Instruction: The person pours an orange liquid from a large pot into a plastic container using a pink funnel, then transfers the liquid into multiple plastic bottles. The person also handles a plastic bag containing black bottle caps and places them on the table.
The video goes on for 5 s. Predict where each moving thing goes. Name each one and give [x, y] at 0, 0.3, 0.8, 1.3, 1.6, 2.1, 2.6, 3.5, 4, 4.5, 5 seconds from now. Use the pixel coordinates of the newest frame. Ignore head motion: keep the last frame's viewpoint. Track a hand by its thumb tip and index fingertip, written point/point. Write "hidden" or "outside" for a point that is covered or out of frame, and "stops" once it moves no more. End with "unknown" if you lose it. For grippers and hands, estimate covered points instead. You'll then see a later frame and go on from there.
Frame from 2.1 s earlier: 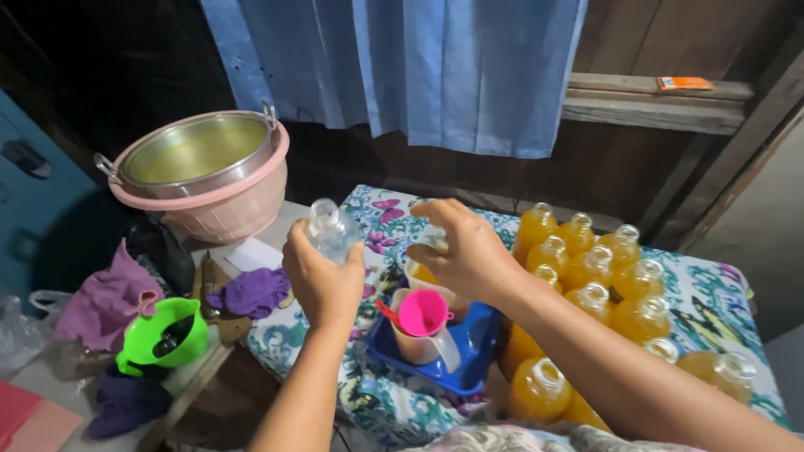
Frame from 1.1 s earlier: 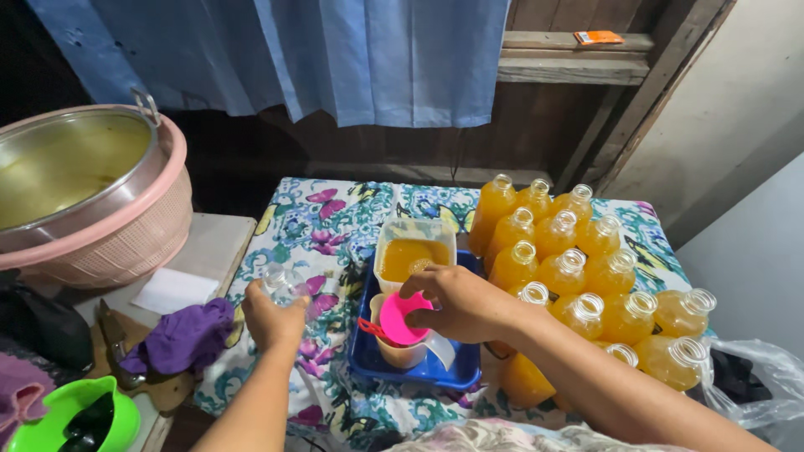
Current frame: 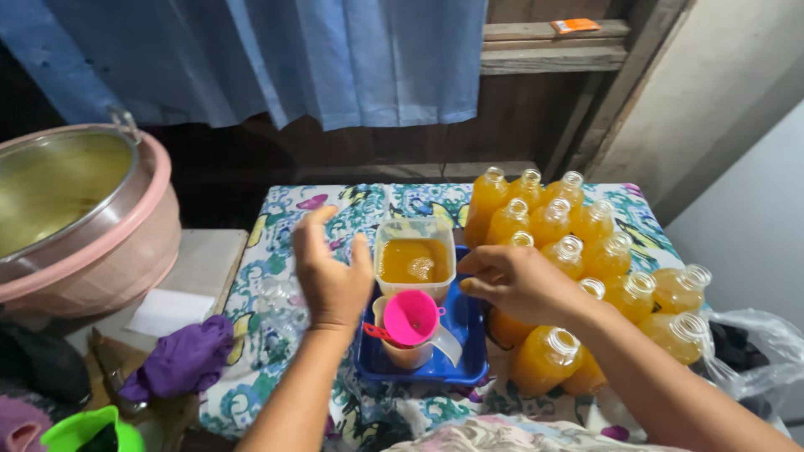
bottle of orange liquid: [544, 360] [544, 360] [538, 350] [515, 352] [517, 350] [508, 351] [515, 329] [537, 301] [547, 309] stops
bottle of orange liquid: [584, 373] [584, 373] [584, 373] [588, 355] [586, 355] [582, 358] [591, 365] [653, 297] [696, 321] [709, 326] [712, 327]
left hand: [357, 237]/[334, 211] [515, 267]/[506, 258] [589, 379]/[544, 302] [569, 388]/[520, 325] [579, 382]/[533, 326] [574, 376]/[535, 333] [593, 359]/[555, 313] [628, 338]/[586, 284] [632, 345]/[588, 292] stops
right hand: [464, 287]/[462, 272] [563, 261]/[556, 253] [646, 322]/[639, 294] [634, 386]/[618, 315] [628, 383]/[617, 311] [607, 390]/[618, 308] [617, 385]/[623, 323] [701, 338]/[663, 251] [714, 358]/[650, 255] [730, 362]/[659, 267] [732, 364]/[656, 264]

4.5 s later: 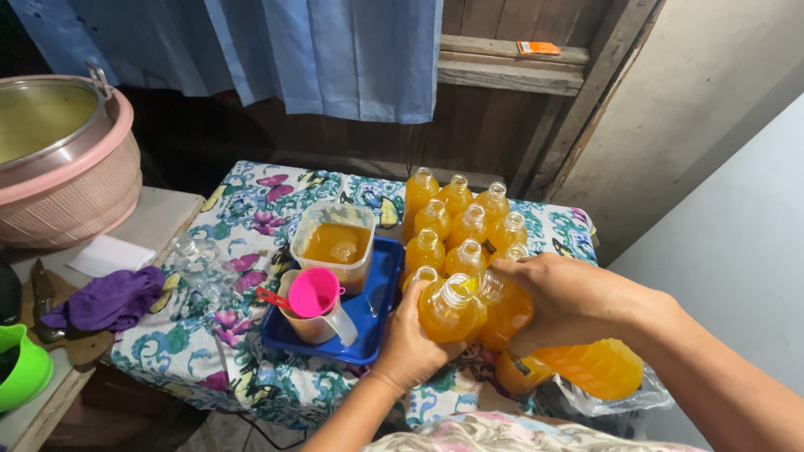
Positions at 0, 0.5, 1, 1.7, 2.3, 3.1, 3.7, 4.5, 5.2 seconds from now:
bottle of orange liquid: [450, 311] [450, 311] [450, 313] [449, 311] [446, 308] [422, 297] [437, 293] [442, 282] [443, 286]
bottle of orange liquid: [563, 336] [566, 337] [569, 339] [567, 339] [536, 337] [479, 354] [467, 360] stops
black bottle cap: hidden hidden hidden hidden hidden hidden hidden [590, 350] [478, 240]
left hand: [466, 340]/[442, 287] [465, 342]/[439, 287] [467, 342]/[442, 289] [465, 341]/[441, 289] [466, 342]/[438, 286] [444, 326]/[416, 274] [461, 323]/[437, 269] [463, 313]/[438, 257] [467, 317]/[440, 264]
right hand: [518, 355]/[497, 269] [520, 358]/[497, 267] [517, 361]/[493, 265] [514, 360]/[492, 266] [493, 353]/[488, 263] [472, 374]/[471, 311] [467, 378]/[469, 315] [583, 358]/[598, 342] [483, 263]/[470, 227]

